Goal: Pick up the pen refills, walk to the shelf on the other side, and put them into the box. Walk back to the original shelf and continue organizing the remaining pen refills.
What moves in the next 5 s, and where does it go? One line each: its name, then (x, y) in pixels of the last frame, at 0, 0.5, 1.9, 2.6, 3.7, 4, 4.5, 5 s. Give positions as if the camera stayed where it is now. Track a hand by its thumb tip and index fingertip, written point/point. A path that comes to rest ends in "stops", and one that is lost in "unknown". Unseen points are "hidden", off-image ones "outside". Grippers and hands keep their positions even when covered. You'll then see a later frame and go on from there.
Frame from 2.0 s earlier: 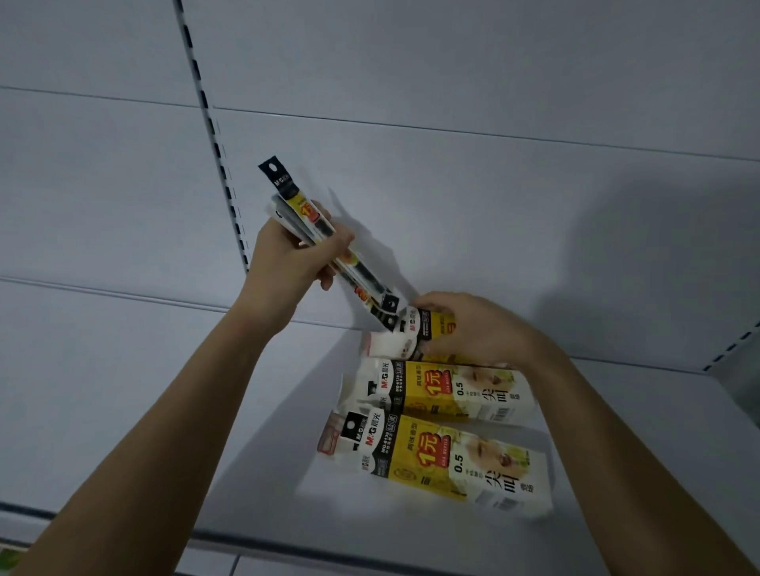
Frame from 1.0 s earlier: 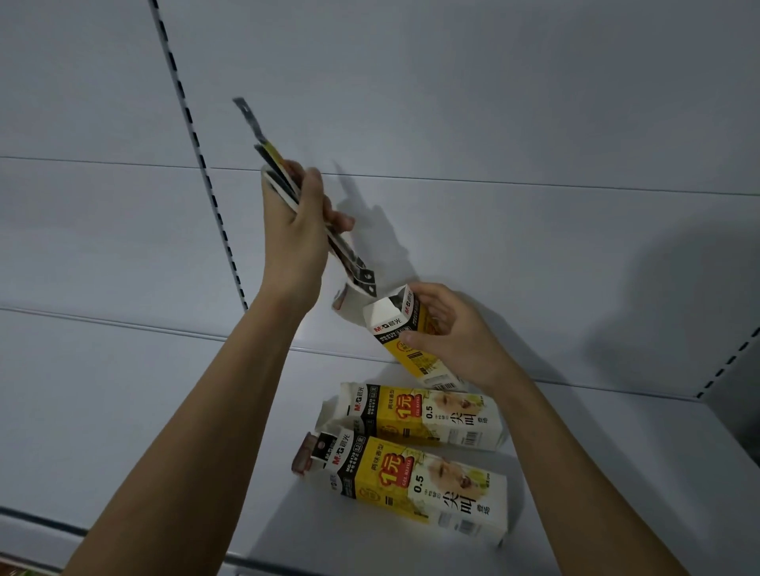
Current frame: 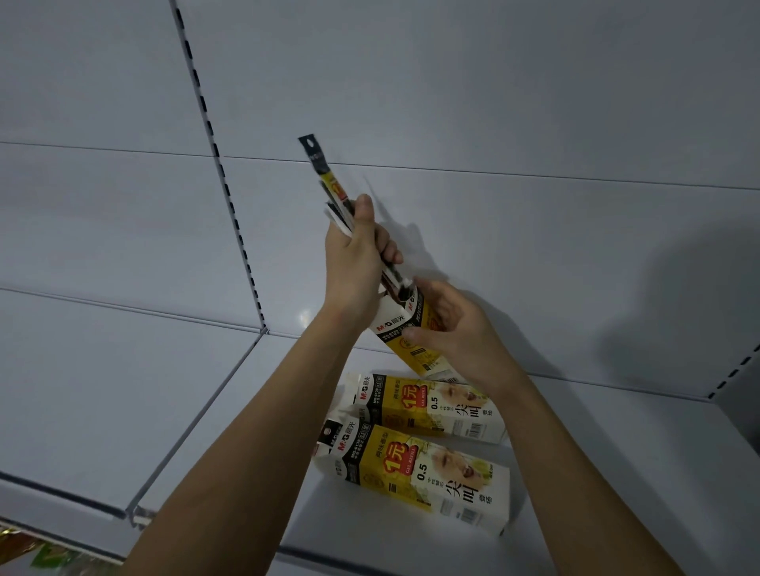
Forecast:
bunch of packaged pen refills: (360, 232) (387, 245) hidden hidden hidden hidden hidden hidden
yellow and white pen refill box: (418, 341) (425, 344) (455, 362) (366, 422) hidden hidden hidden hidden
left hand: (366, 198)/(371, 232) (425, 255)/(420, 274) (364, 329)/(366, 318) outside outside outside outside outside
right hand: (403, 337)/(410, 287) (404, 329)/(409, 281) (405, 368)/(401, 349) (64, 523)/(72, 513) outside outside outside outside

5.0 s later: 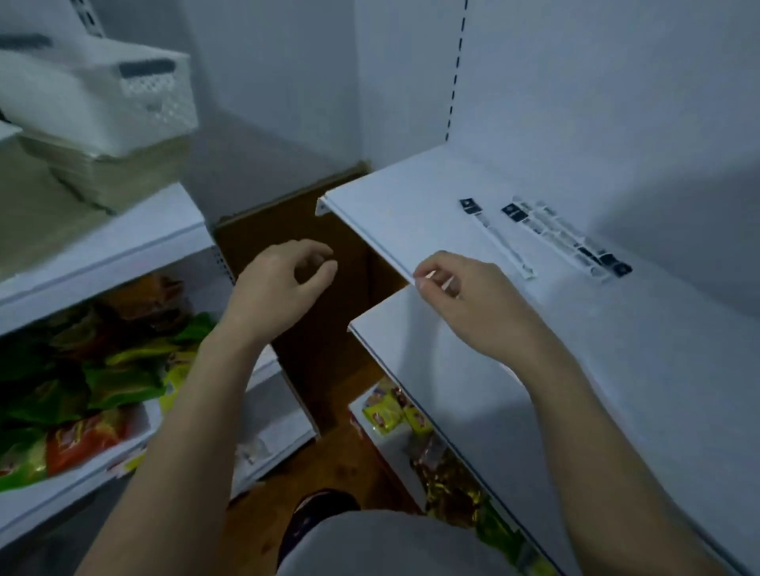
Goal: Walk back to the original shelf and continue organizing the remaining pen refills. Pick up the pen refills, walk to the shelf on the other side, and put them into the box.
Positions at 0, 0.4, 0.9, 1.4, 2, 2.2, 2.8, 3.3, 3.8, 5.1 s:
bunch of packaged pen refills: (556, 238) (556, 238) (556, 230) (550, 236) (556, 205) (545, 218) (531, 200) (556, 216) (547, 205) outside
left hand: (335, 261)/(334, 251) (481, 178)/(494, 170) (546, 182)/(566, 170) (537, 190)/(549, 196) (532, 200)/(542, 190) (538, 219)/(550, 199) (525, 194)/(543, 184) (539, 216)/(544, 210) (545, 214)/(541, 219) unknown
right hand: (421, 277)/(415, 281) (570, 223)/(572, 218) (594, 233)/(596, 230) (578, 251)/(584, 242) (568, 245)/(586, 228) (577, 247)/(573, 240) (510, 245)/(517, 238) (614, 201)/(593, 197) (643, 178)/(606, 192) unknown

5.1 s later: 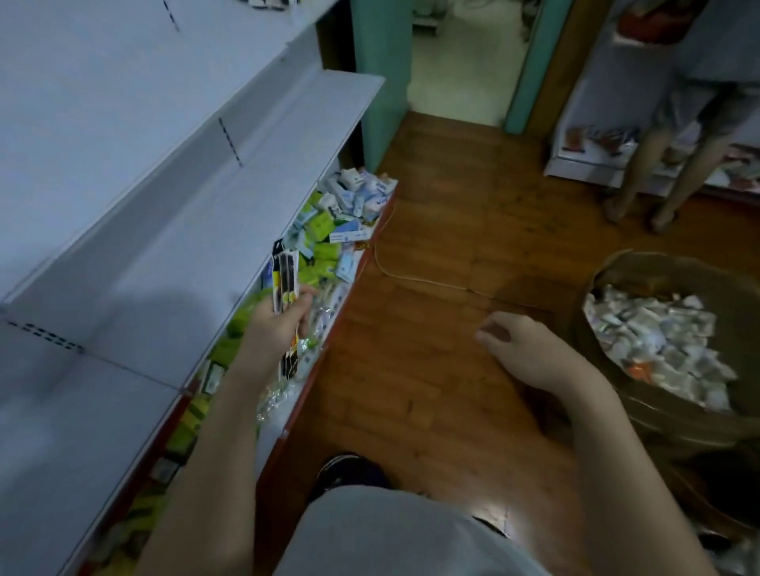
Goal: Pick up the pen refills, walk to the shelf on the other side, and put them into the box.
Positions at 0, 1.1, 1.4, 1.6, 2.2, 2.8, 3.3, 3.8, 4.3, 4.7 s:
bunch of packaged pen refills: (286, 306) (393, 78) (367, 3) outside outside outside outside outside outside outside
left hand: (307, 291)/(316, 299) (404, 71)/(409, 75) (379, 1)/(378, 7) outside outside outside outside outside outside outside

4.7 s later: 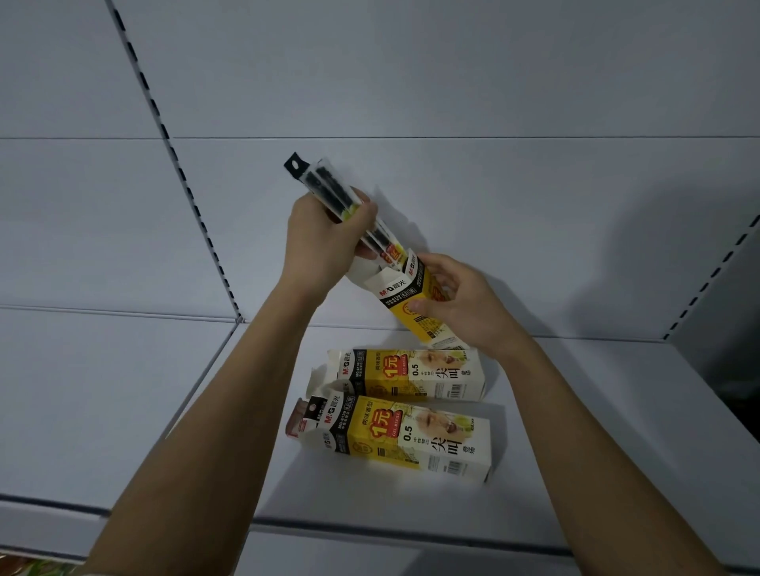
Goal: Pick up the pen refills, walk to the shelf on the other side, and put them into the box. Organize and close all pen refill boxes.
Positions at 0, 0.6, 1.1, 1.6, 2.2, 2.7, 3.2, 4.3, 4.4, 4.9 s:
bunch of packaged pen refills: (353, 217) (373, 249) hidden hidden hidden hidden hidden hidden hidden hidden
yellow and white pen refill box: (420, 304) (417, 305) (400, 313) (414, 333) (392, 374) stops
yellow and white pen refill box: (401, 433) (401, 433) (401, 433) (401, 433) (401, 427) (351, 382) (363, 377) (385, 380) stops
left hand: (369, 207)/(369, 212) (362, 225)/(348, 209) (361, 270)/(377, 267) (363, 303)/(368, 296) (292, 398)/(294, 399) (301, 293)/(309, 297) (282, 282)/(306, 266) (316, 272)/(334, 264) (316, 271)/(335, 264) (322, 277)/(339, 266)
right hand: (407, 306)/(409, 259) (404, 305)/(403, 258) (387, 313)/(385, 265) (385, 328)/(382, 300) (323, 442)/(305, 407) (297, 352)/(321, 302) (307, 331)/(343, 282) (353, 304)/(363, 300) (351, 308)/(359, 313) (362, 304)/(363, 284)

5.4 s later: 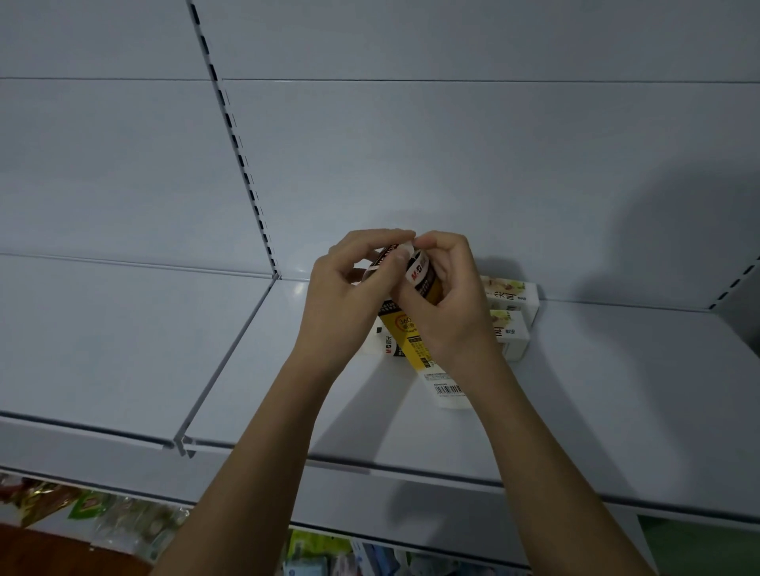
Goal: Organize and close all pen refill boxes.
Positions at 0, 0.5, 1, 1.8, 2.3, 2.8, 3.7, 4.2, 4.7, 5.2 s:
yellow and white pen refill box: (496, 295) (496, 295) (496, 295) (496, 295) (496, 295) (496, 295) (496, 295) (496, 295) (496, 295) (477, 286)
yellow and white pen refill box: (457, 334) (457, 334) (457, 334) (440, 327) (436, 281) (447, 278) (436, 274) (431, 279) (443, 325) (446, 330)
yellow and white pen refill box: (425, 329) (421, 330) (415, 352) (416, 376) stops
left hand: (398, 249)/(413, 236) (377, 257)/(406, 238) (356, 302)/(379, 298) (358, 316)/(343, 303) (374, 222)/(364, 209) (392, 178)/(410, 183) (424, 209)/(440, 192) (422, 221)/(427, 196) (381, 310)/(388, 297) (386, 290)/(384, 294)
right hand: (387, 266)/(412, 242) (375, 279)/(407, 236) (340, 337)/(353, 274) (414, 334)/(409, 293) (420, 279)/(430, 233) (432, 215)/(440, 203) (404, 239)/(424, 200) (404, 258)/(429, 211) (427, 339)/(424, 307) (445, 299)/(447, 267)

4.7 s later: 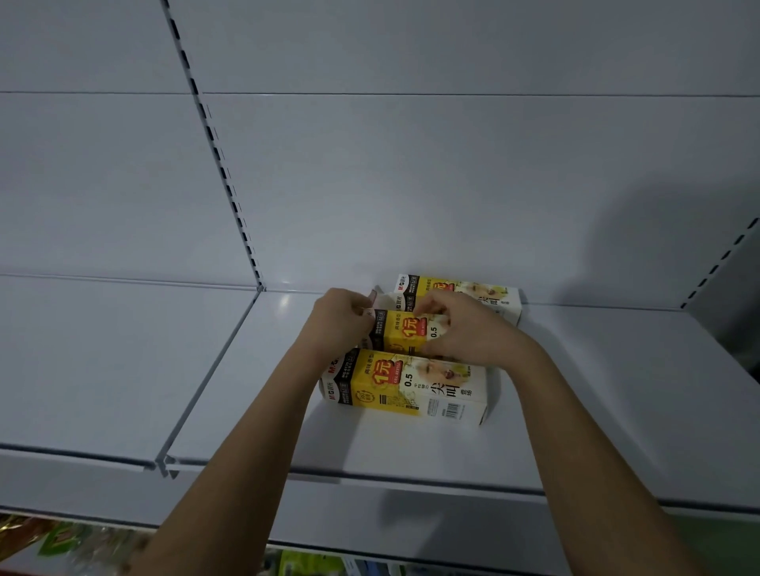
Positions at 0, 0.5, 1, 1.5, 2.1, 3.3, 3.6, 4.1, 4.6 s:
yellow and white pen refill box: (457, 293) (456, 292) (445, 257) (440, 258) (445, 267) (422, 271) (455, 290) (444, 303) (436, 302)
yellow and white pen refill box: (404, 385) (404, 385) (404, 385) (404, 385) (404, 385) (404, 385) (404, 385) (404, 385) (435, 378)
left hand: (368, 318)/(375, 305) (372, 299)/(371, 302) (397, 217)/(394, 204) (408, 218)/(404, 192) (406, 194)/(406, 171) (388, 221)/(393, 199) (408, 237)/(402, 241) (364, 285)/(358, 279) (374, 285)/(379, 302)
right hand: (414, 346)/(410, 314) (431, 306)/(431, 274) (431, 272)/(438, 231) (427, 276)/(432, 234) (416, 227)/(418, 199) (381, 254)/(394, 224) (384, 266)/(387, 259) (458, 295)/(467, 282) (474, 314)/(468, 310)

